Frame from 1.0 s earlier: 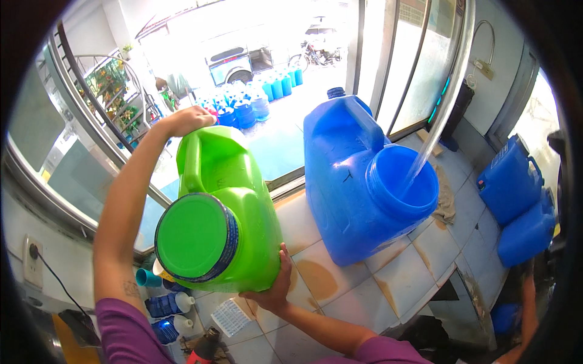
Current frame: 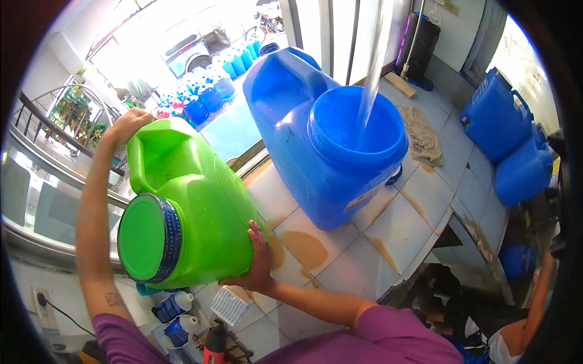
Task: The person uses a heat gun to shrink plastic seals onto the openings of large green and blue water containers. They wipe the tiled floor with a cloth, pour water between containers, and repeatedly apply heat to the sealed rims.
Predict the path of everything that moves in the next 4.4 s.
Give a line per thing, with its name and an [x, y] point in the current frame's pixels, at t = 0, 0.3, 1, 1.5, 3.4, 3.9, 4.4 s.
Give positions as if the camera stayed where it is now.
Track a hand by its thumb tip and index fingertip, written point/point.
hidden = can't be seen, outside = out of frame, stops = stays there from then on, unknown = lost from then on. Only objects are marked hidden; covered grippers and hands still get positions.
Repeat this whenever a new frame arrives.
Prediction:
green water container with lid: [189, 207] [189, 205] [188, 205] [172, 209] [113, 241] stops
clear printed plastic seal: [229, 306] [229, 306] [229, 306] [229, 306] [229, 306] [234, 310] [250, 328]
left hand: [151, 119]/[145, 131] [157, 132]/[144, 138] [136, 121]/[120, 157] [137, 131]/[149, 151] unknown

